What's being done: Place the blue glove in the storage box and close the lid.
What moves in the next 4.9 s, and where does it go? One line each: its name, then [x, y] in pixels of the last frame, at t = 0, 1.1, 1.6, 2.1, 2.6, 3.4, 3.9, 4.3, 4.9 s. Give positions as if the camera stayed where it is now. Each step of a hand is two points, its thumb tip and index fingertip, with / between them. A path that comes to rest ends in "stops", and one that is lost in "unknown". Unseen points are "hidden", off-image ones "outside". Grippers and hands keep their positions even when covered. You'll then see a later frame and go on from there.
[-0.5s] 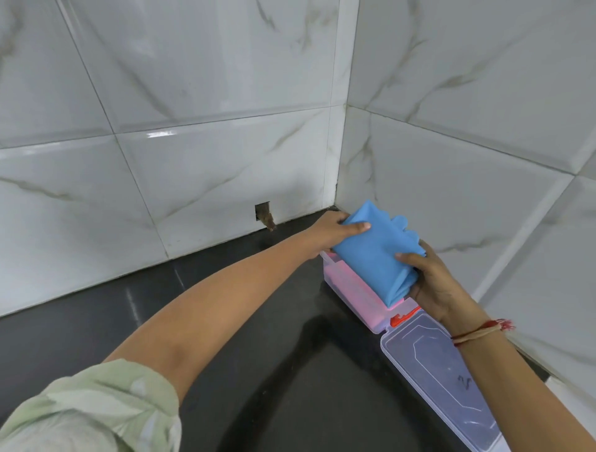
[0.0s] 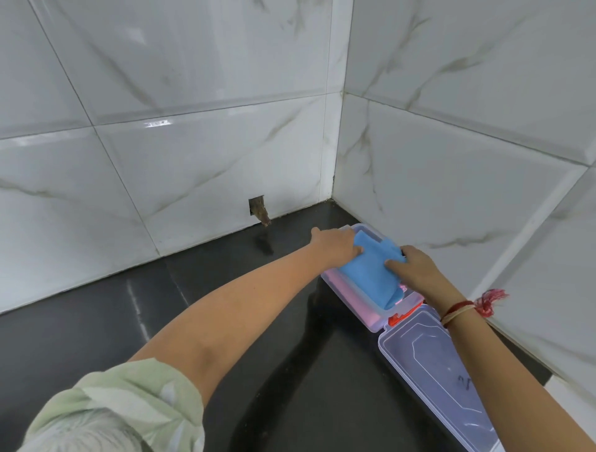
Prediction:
translucent plastic lid: [440, 375] [440, 375] [464, 389] [416, 434] [280, 422] [373, 273] [370, 268] stops
left hand: [361, 245]/[347, 235] [371, 337]/[388, 307] [386, 377]/[386, 359] [350, 427]/[337, 413] [255, 297]/[234, 322] [326, 257]/[318, 253] [326, 250]/[320, 253] [328, 248]/[322, 254] [334, 245]/[314, 255]
right hand: [388, 263]/[392, 259] [388, 329]/[401, 295] [401, 391]/[402, 366] [356, 438]/[353, 390] [321, 375]/[323, 373] [405, 247]/[399, 252] [412, 251]/[409, 265] [411, 251]/[406, 265] [380, 247]/[379, 238]

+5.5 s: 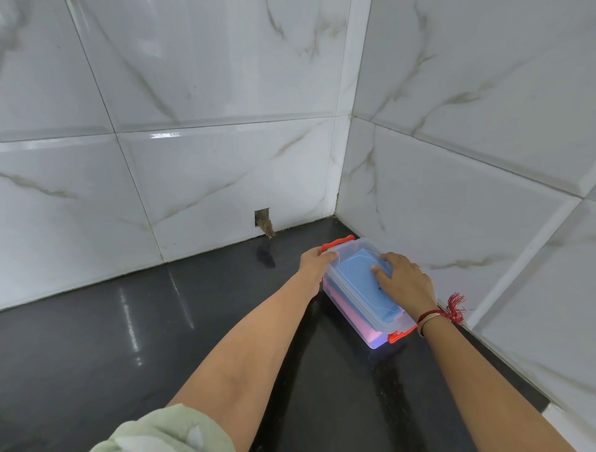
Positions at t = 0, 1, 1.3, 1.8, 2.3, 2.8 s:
left hand: [340, 253]/[332, 251] [391, 311]/[378, 284] [374, 334]/[386, 302] [383, 349]/[378, 310] [399, 337]/[381, 304] [395, 342]/[375, 313]
right hand: [375, 266]/[383, 258] [379, 266]/[385, 259] [406, 260]/[402, 261] [417, 292]/[413, 296] [441, 320]/[429, 297] [428, 325]/[420, 308]

